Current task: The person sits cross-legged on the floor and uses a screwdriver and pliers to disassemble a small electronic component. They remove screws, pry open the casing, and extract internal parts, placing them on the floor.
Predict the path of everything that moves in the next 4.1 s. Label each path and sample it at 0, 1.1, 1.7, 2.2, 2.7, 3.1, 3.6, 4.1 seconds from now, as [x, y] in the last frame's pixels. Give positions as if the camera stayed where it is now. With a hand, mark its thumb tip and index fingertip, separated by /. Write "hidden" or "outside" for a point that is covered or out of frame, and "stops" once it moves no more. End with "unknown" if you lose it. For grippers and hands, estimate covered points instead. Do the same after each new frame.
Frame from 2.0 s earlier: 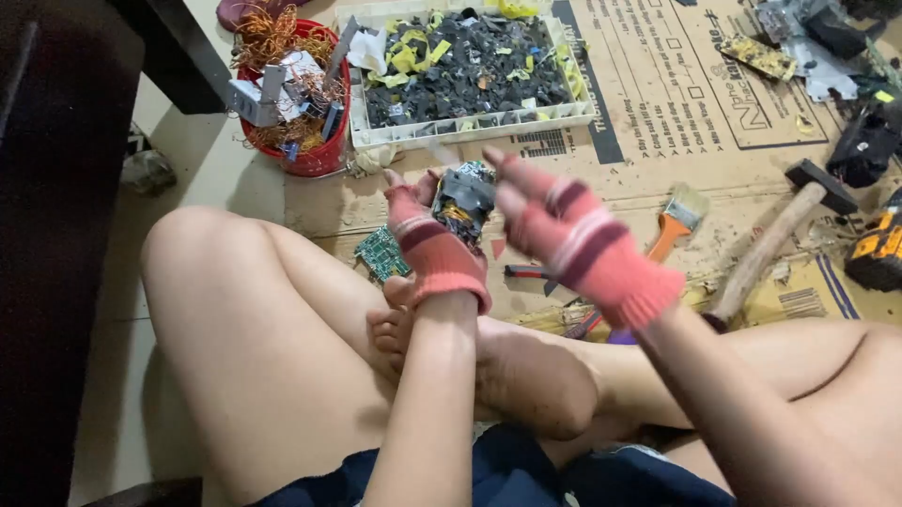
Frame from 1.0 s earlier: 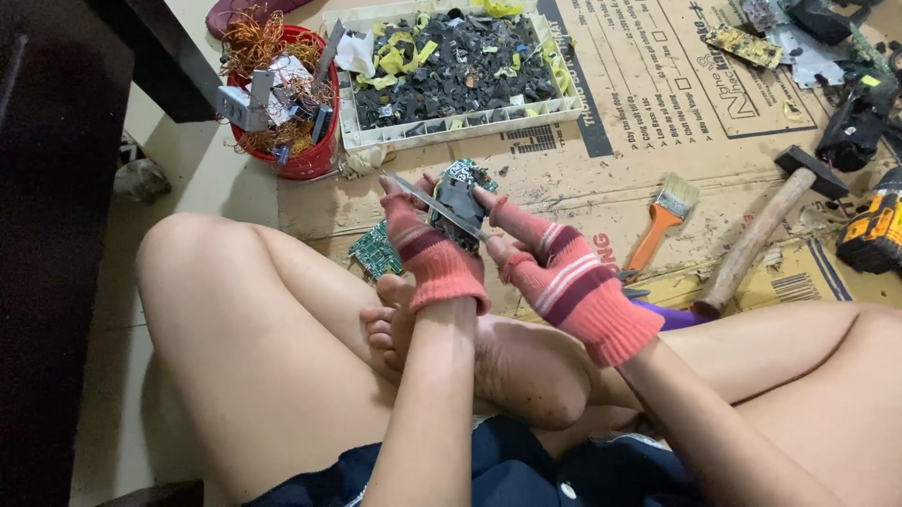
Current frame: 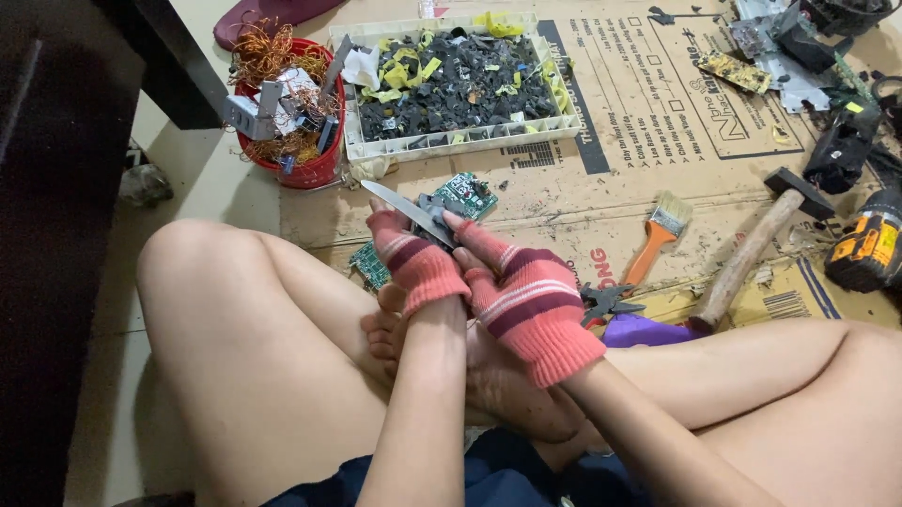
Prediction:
small black transformer with yellow tape: [434, 220] [439, 219] [449, 224] [444, 219] [439, 231] [435, 237] [512, 246] [469, 254]
knife with yellow handle: [451, 242] [456, 225] [472, 233] [463, 222] [459, 226] [482, 189] [498, 163] [648, 203]
left hand: [369, 201]/[396, 193] [386, 205]/[421, 197] [383, 185]/[441, 182] [398, 190]/[416, 186] [393, 190]/[418, 204] [382, 214]/[415, 206] [500, 186]/[543, 196] [442, 211]/[453, 229]
right hand: [452, 262]/[451, 227] [478, 226]/[455, 191] [488, 241]/[472, 202] [475, 228]/[470, 204] [465, 240]/[462, 223] [524, 97]/[519, 123] [482, 208]/[490, 202] [571, 253]/[570, 251]

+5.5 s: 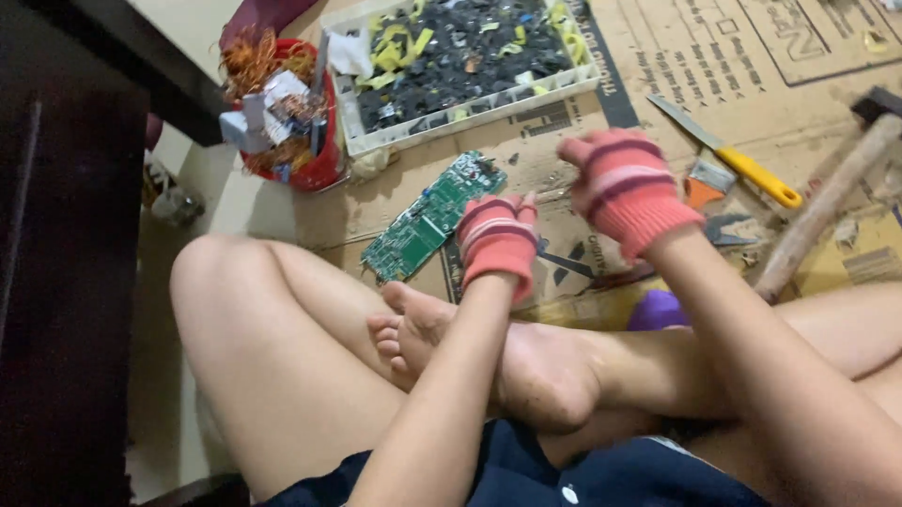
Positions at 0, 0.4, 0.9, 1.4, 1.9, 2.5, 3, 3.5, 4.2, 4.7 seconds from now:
screwdriver with wrapped beige handle: [369, 165] [381, 159] [395, 152] [609, 214] [595, 248] [596, 243] [584, 272] [576, 280] [552, 275] [557, 275]
pliers with red and black handles: [708, 232] [660, 225] stops
left hand: [489, 163]/[499, 179] [442, 178]/[455, 185] [452, 172]/[461, 181] [484, 188]/[483, 195] [500, 195]/[496, 199] [498, 211]/[494, 215] [512, 230]/[506, 233] [523, 234]/[520, 235] [529, 235]/[527, 237] [527, 240]/[527, 242]
right hand: [586, 186]/[557, 151] [366, 205]/[344, 157] [408, 169]/[417, 146] [622, 235]/[614, 216] [607, 268]/[608, 240] [603, 259]/[594, 255] [605, 299]/[597, 259] [597, 316]/[577, 279] [575, 307]/[566, 296] [553, 297]/[552, 268]

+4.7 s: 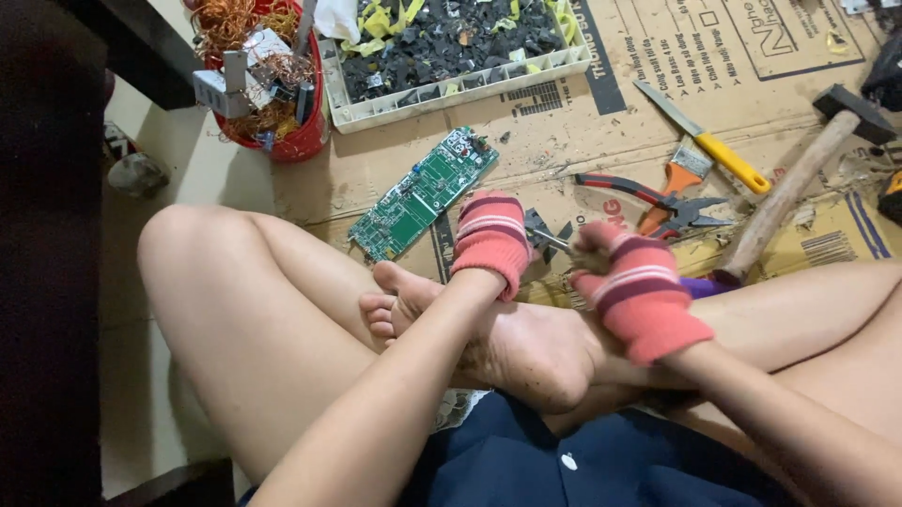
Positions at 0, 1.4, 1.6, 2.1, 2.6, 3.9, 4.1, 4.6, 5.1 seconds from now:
small black transformer with yellow tape: [536, 230] [549, 218] [548, 217] [598, 218] [598, 218] [561, 205] [560, 202] [563, 201] [565, 196]
screwdriver with wrapped beige handle: [578, 251] [564, 245] [566, 242] [566, 245] [602, 236] [599, 245] [602, 245] [603, 242] [626, 228]
left hand: [542, 214]/[541, 217] [503, 194]/[505, 192] [495, 187]/[494, 183] [429, 64]/[432, 32] [544, 247]/[513, 181] [538, 230]/[514, 208] [540, 232]/[514, 213] [546, 231]/[516, 222] [557, 224]/[524, 208]
right hand: [570, 273]/[568, 244] [573, 252]/[559, 229] [574, 254]/[564, 235] [576, 257]/[560, 241] [614, 246]/[601, 224] [602, 259]/[597, 255] [605, 264]/[607, 242] [605, 263]/[609, 242] [629, 245]/[626, 225]

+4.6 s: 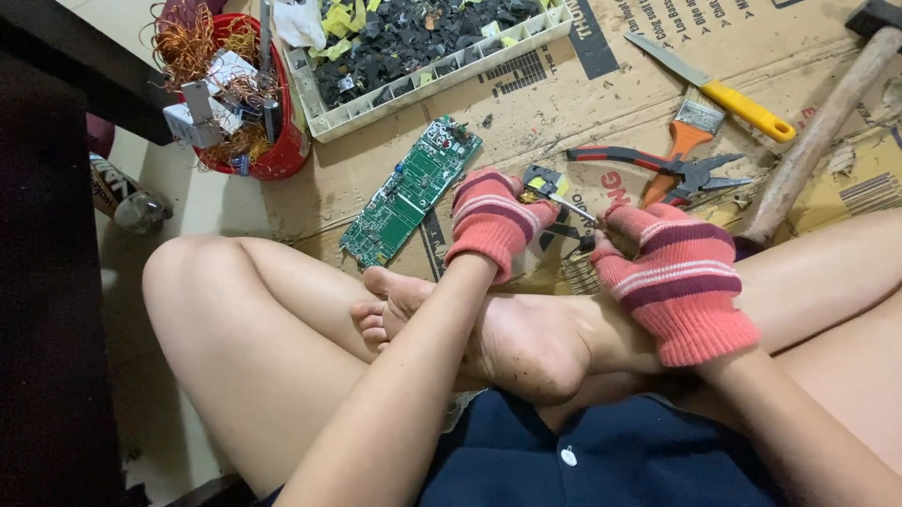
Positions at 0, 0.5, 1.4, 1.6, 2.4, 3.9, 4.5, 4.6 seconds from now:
small black transformer with yellow tape: [543, 184] [544, 179] [531, 171] [489, 166] [541, 187] [549, 178] stops
screwdriver with wrapped beige handle: [599, 221] [622, 202] [594, 142] [636, 100] [601, 227] [581, 196] [574, 192] [572, 192]
left hand: [546, 212]/[515, 205] [555, 204]/[524, 189] [554, 188]/[532, 173] [531, 178]/[509, 195] [547, 207]/[540, 176] stops
right hand: [603, 243]/[606, 220] [625, 222]/[624, 199] [573, 173]/[589, 128] [609, 126]/[642, 90] [609, 252]/[597, 225] [596, 214]/[594, 220] [589, 212]/[595, 216] [586, 212]/[595, 221]

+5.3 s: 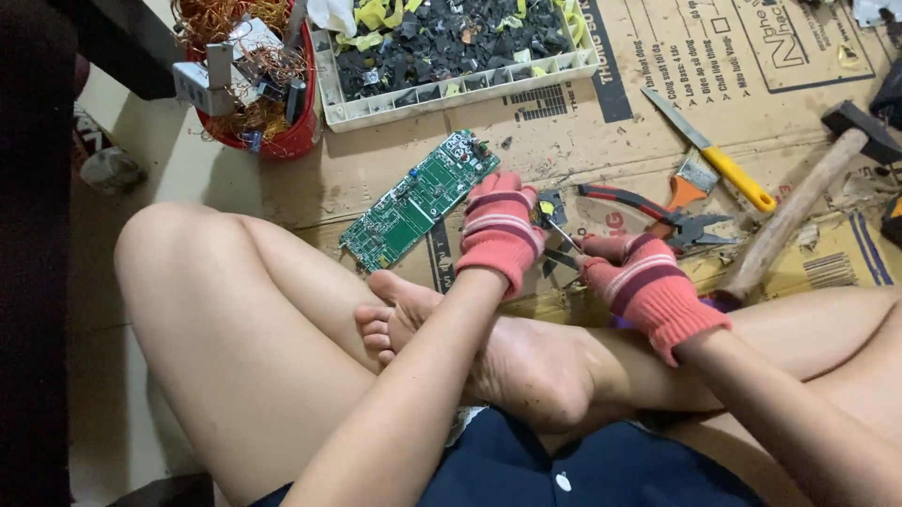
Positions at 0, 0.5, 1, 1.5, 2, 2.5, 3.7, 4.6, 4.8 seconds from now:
screwdriver with wrapped beige handle: [581, 252] [570, 247] [607, 247] [581, 235] [580, 226] [579, 217] [563, 219] [613, 214] [616, 229]
left hand: [538, 233]/[531, 199] [533, 203]/[535, 203] [475, 170]/[467, 149] [541, 233]/[535, 201] [555, 232]/[541, 207] [562, 221]/[543, 204] [525, 163]/[522, 160] [499, 120]/[467, 84] [568, 250]/[524, 196]
right hand: [588, 268]/[570, 249] [582, 264]/[567, 240] [610, 261]/[593, 232] [594, 256]/[577, 247] [580, 268]/[570, 259] [597, 252]/[595, 237] [581, 248]/[572, 239] [615, 235]/[603, 215] [618, 242]/[615, 217]

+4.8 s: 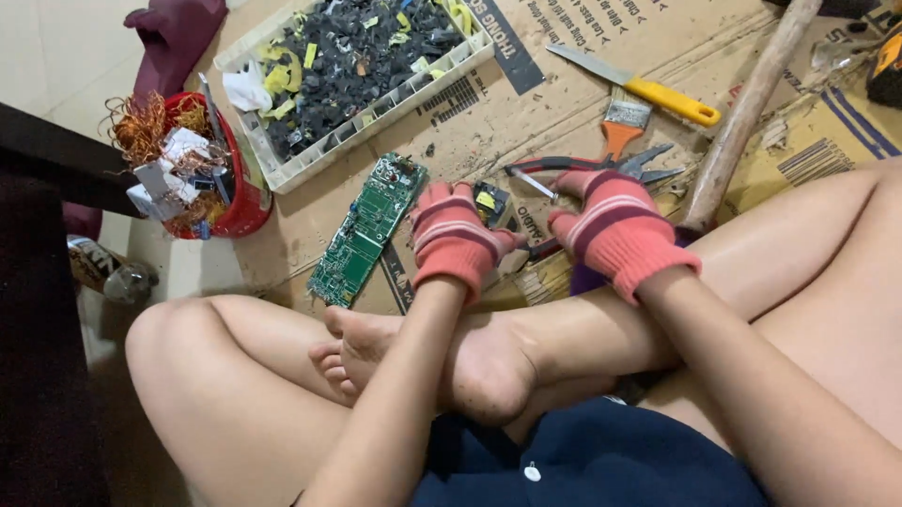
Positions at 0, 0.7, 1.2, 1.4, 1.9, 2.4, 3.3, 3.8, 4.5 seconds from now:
small black transformer with yellow tape: [490, 203] [492, 201] [499, 205] [498, 200] [492, 205] [501, 228] [518, 233] [518, 228] [513, 225]
screwdriver with wrapped beige handle: [561, 200] [544, 223] [537, 224] [535, 225] [528, 226] [541, 230] [536, 220] [539, 214] [529, 211]
left hand: [515, 235]/[466, 194] [494, 226]/[476, 195] [491, 228]/[476, 196] [495, 224]/[481, 193] [517, 237]/[498, 187] [491, 205]/[497, 200] [517, 203]/[514, 184] [520, 200]/[518, 180] [515, 194]/[516, 173]
right hand: [560, 214]/[561, 187] [557, 247]/[551, 242] [534, 228]/[533, 223] [525, 223]/[527, 218] [538, 245]/[543, 237] [542, 258]/[542, 245] [552, 248]/[542, 239] [547, 233]/[537, 221] [525, 222]/[539, 212]

